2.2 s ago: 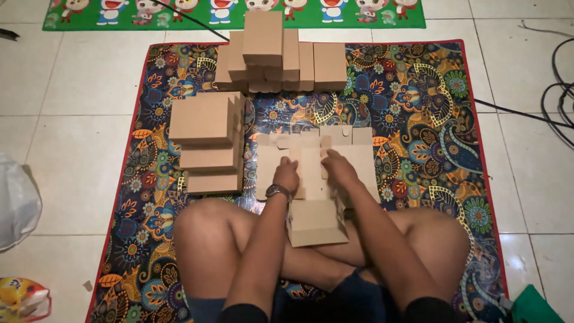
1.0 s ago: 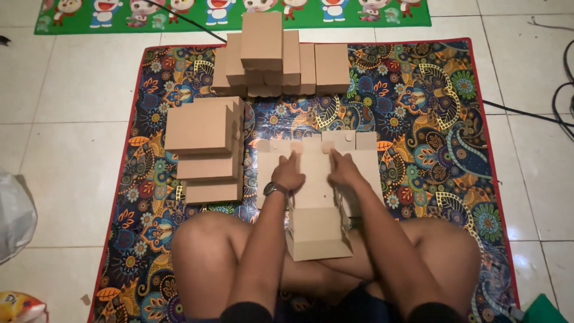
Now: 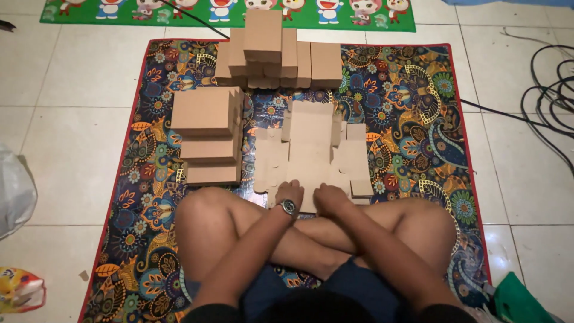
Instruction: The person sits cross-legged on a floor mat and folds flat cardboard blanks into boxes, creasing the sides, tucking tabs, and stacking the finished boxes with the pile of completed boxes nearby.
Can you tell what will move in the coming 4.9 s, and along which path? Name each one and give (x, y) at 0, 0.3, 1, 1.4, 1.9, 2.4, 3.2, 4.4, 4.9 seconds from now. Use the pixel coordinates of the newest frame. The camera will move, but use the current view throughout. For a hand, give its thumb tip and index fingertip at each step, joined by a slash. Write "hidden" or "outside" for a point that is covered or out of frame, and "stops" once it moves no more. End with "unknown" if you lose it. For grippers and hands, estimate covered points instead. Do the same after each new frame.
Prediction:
left hand: (293, 202)/(296, 194) (296, 184)/(297, 181) (292, 169)/(298, 159) (300, 182)/(298, 162) (302, 185)/(303, 172) (302, 187)/(300, 188) (301, 182)/(304, 158) (292, 151)/(269, 131) (289, 140)/(297, 133)
right hand: (319, 211)/(323, 202) (322, 185)/(324, 187) (321, 189)/(316, 172) (322, 186)/(318, 177) (324, 183)/(323, 182) (328, 201)/(325, 176) (325, 185)/(327, 157) (338, 145)/(344, 137) (336, 136)/(334, 122)

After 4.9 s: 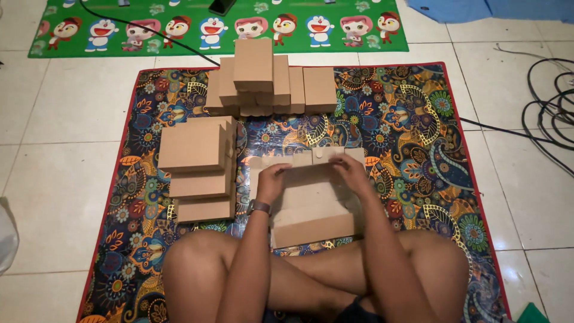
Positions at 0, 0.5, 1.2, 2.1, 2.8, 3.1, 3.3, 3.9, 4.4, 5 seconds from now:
brown die-cut cardboard box blank: (312, 203) (315, 199) (310, 192) (320, 191) (319, 186) (313, 185) (312, 185) (313, 179) (318, 177) (315, 174)
left hand: (284, 174)/(291, 166) (302, 177)/(293, 163) (296, 194)/(299, 191) (300, 191)/(303, 184) (294, 180)/(294, 174) (292, 190)/(281, 183) (290, 196)/(279, 186) (286, 204)/(274, 192) (284, 196)/(278, 193) (279, 189)/(276, 186)
right hand: (332, 168)/(330, 154) (330, 171)/(329, 161) (321, 200)/(322, 195) (348, 174)/(350, 173) (351, 174)/(358, 169) (330, 209)/(331, 205) (322, 203)/(321, 194) (308, 224)/(307, 201) (290, 235)/(291, 227) (299, 224)/(303, 223)

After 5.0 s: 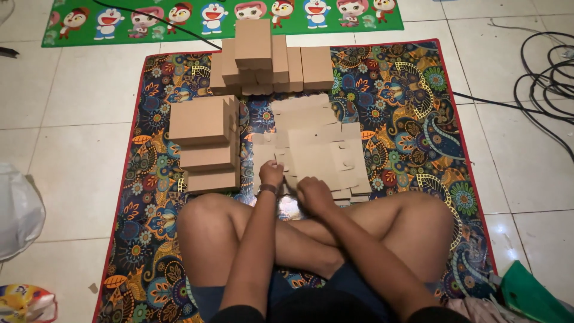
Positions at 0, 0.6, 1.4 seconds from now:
left hand: (280, 164)/(277, 162) (300, 171)/(291, 159) (301, 173)/(292, 164)
right hand: (298, 192)/(302, 191) (303, 173)/(304, 170) (305, 176)/(306, 175)

